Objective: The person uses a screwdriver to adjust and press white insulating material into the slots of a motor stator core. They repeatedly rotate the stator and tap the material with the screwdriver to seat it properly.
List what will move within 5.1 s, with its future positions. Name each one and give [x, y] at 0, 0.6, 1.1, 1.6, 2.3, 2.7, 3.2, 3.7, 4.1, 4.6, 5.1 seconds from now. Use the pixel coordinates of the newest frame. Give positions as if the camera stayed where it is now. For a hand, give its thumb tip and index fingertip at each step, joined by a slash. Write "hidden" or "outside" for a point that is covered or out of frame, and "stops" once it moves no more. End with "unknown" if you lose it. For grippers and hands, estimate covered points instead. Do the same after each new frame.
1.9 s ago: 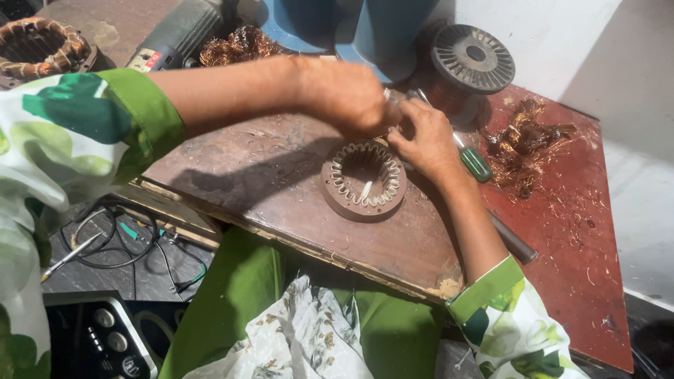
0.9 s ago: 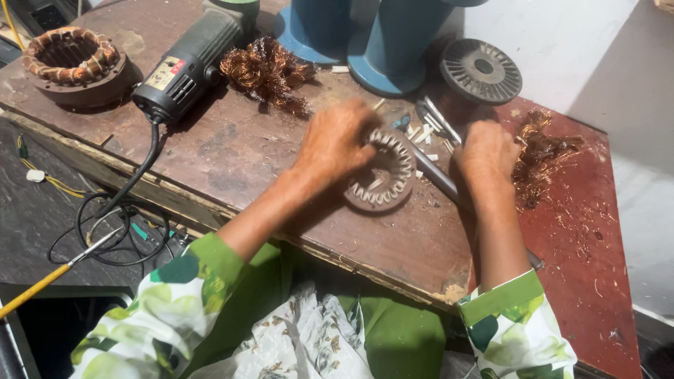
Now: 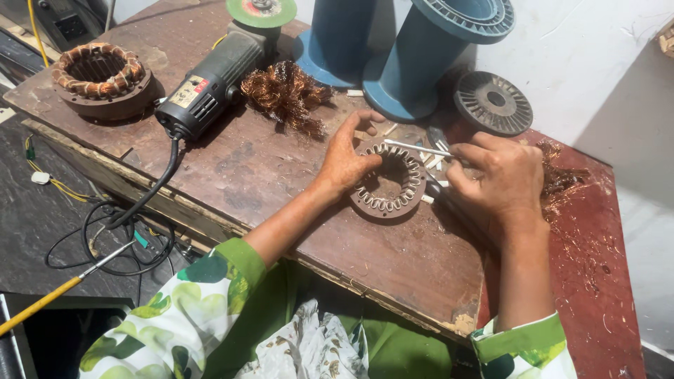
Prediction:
green-handled screwdriver: [453, 156] [450, 161] [452, 168] [435, 181] [423, 163] [423, 160] [439, 169] [425, 180] [407, 187] [410, 183] [408, 179]
left hand: [376, 163]/[381, 123] [378, 161]/[393, 136] [384, 160]/[395, 138] [364, 114]/[387, 132] [370, 132]/[374, 151] [371, 134]/[381, 145] [379, 126]/[384, 149] [383, 135]/[381, 148] [390, 134]/[387, 145] [394, 136]/[385, 153] [390, 134]/[381, 150]
right hand: [457, 161]/[456, 149] [449, 166]/[452, 162] [459, 179]/[453, 170] [444, 201]/[444, 193] [402, 171]/[416, 151] [405, 167]/[416, 144] [410, 166]/[418, 142] [404, 159]/[419, 136] [393, 165]/[395, 152] [397, 163]/[407, 154] [398, 159]/[409, 153]

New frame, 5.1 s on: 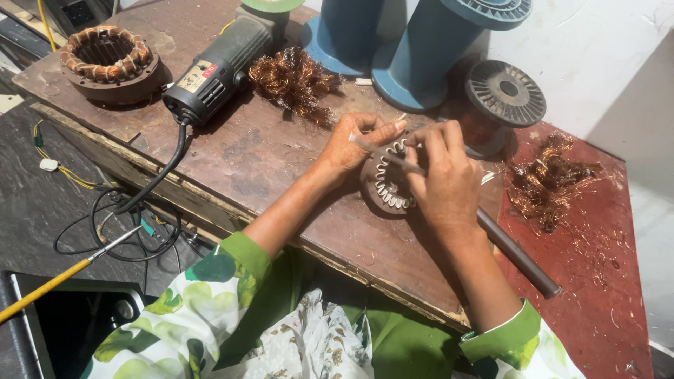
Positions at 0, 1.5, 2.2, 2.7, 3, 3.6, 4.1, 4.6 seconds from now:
stator core with white slot insulation: [399, 177] [400, 180] [408, 173] [397, 171] [393, 159] [395, 155] stops
green-handled screwdriver: [416, 169] [419, 174] [480, 170] [454, 144] [448, 132] [452, 136] [440, 145] [440, 155]
left hand: [398, 124]/[389, 141] [406, 135]/[400, 141] [410, 135]/[399, 141] [397, 127]/[387, 135] [389, 128]/[378, 122] [383, 125]/[390, 112] [391, 116]/[387, 136] [393, 114]/[383, 131]
right hand: [406, 150]/[417, 144] [409, 150]/[413, 141] [453, 138]/[468, 136] [431, 139]/[451, 125] [431, 138]/[438, 128] [413, 150]/[429, 123] [407, 149]/[426, 121] [419, 151]/[435, 123]

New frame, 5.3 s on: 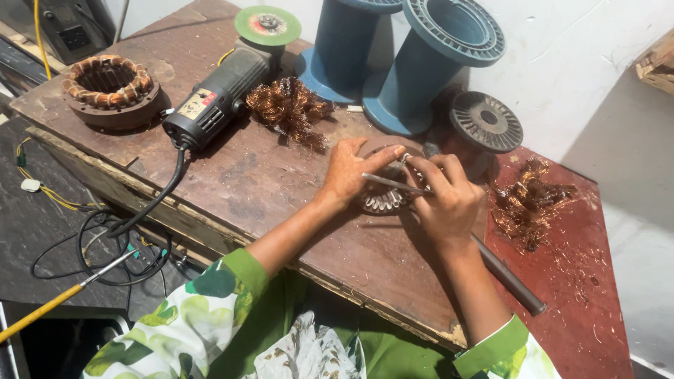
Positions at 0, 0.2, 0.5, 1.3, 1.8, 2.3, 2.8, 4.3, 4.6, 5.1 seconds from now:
stator core with white slot insulation: [390, 179] [387, 179] [382, 168] [386, 168] [386, 168] [385, 167] [392, 169] [392, 170] [389, 167] [384, 169]
green-handled screwdriver: [421, 192] [417, 191] [433, 159] [445, 184] [449, 187] [432, 203] [403, 203] [445, 179] [449, 166] [423, 179]
left hand: [398, 149]/[391, 151] [398, 147]/[392, 148] [381, 132]/[380, 136] [386, 132]/[381, 137] [387, 133]/[383, 138] [386, 133]/[378, 118] [398, 142]/[394, 125] [388, 158]/[386, 131] [395, 153]/[382, 127] [375, 132]/[374, 139]
right hand: [407, 169]/[413, 158] [402, 173]/[412, 160] [426, 159]/[428, 146] [429, 186]/[426, 163] [434, 186]/[434, 167] [424, 196]/[425, 179] [399, 206]/[405, 211] [412, 177]/[425, 162] [436, 161]/[439, 145] [426, 175]/[426, 186]

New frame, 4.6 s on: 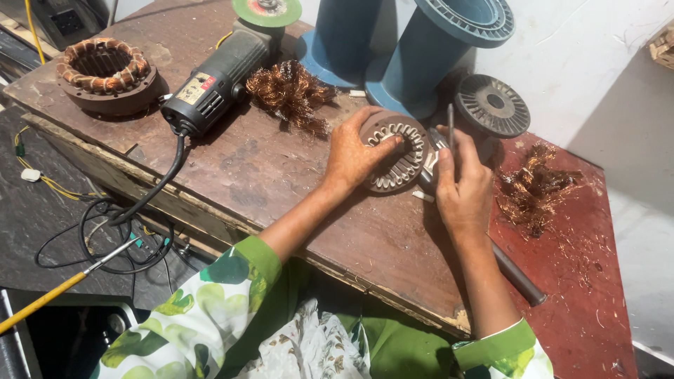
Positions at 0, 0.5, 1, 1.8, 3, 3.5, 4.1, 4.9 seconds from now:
green-handled screwdriver: [453, 153] [426, 166] [428, 175] [447, 156] [437, 164] [430, 159] [419, 161] [416, 159]
left hand: [398, 140]/[385, 113] [377, 118]/[377, 126] [378, 120]/[378, 127] [381, 117]/[378, 118] [380, 120]/[387, 118] [390, 125]/[389, 118] [388, 124]/[382, 112] [391, 126]/[387, 114]
right hand: [440, 148]/[443, 131] [429, 162]/[430, 173] [391, 178]/[412, 161] [440, 158]/[441, 131] [407, 163]/[416, 142] [421, 158]/[429, 137] [419, 155]/[414, 152] [414, 163]/[407, 160]

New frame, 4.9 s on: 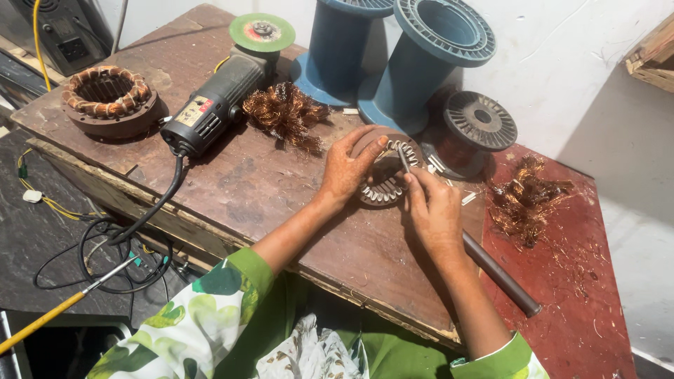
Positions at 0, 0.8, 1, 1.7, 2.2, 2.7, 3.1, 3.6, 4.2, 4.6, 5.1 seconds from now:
stator core with white slot insulation: [388, 167] [390, 169] [387, 168] [389, 170] [390, 173] [394, 174] [395, 173] [392, 180] [400, 190] [404, 199] [398, 204]
green-handled screwdriver: [410, 172] [405, 176] [420, 173] [412, 175] [432, 246] [418, 196] [425, 191] [423, 196] [490, 219] [495, 225] [495, 225]
small white insulation strip: [412, 209] [412, 209] [412, 209] [412, 209] [412, 209] [412, 209] [412, 209] [412, 209] [412, 209] [419, 206] [428, 201]
left hand: [384, 140]/[381, 130] [386, 143]/[386, 132] [380, 134]/[381, 127] [388, 144]/[385, 129] [402, 176]/[400, 142] [407, 194]/[405, 151] [380, 140]/[393, 128] [396, 159]/[407, 149] [407, 168]/[410, 159] [418, 182]/[419, 175] [416, 207]/[419, 200]
right hand: [409, 176]/[401, 173] [404, 180]/[405, 179] [418, 176]/[417, 178] [412, 176]/[403, 185] [416, 195]/[405, 208] [418, 199]/[411, 204] [429, 194]/[425, 195] [426, 202]/[429, 196] [457, 203]/[461, 200] [437, 205]/[450, 164] [426, 212]/[424, 183]

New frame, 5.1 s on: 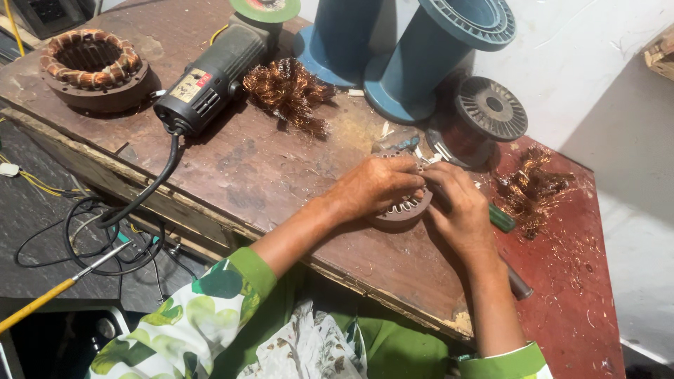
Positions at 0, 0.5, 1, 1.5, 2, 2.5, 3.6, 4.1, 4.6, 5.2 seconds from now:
stator core with white slot insulation: [398, 192] [392, 197] [389, 193] [387, 197] [389, 197] [393, 196] [398, 184] [395, 174] stops
small white insulation strip: [432, 191] [441, 187] [439, 187] [432, 205] stops
left hand: [417, 196]/[421, 188] [408, 160]/[406, 153] [386, 133]/[376, 129] [385, 157]/[389, 150] [389, 179]/[389, 159] [390, 176]/[393, 160] [399, 165]/[414, 139] [405, 162]/[410, 133] [396, 161]/[410, 153] [395, 163]/[409, 154]
right hand: [427, 201]/[426, 172] [436, 189]/[430, 179] [444, 179]/[446, 176] [409, 200]/[426, 192] [413, 196]/[426, 193] [474, 167]/[481, 172] [428, 182]/[442, 178] [421, 178]/[428, 153] [424, 187]/[430, 159] [428, 182]/[432, 158]

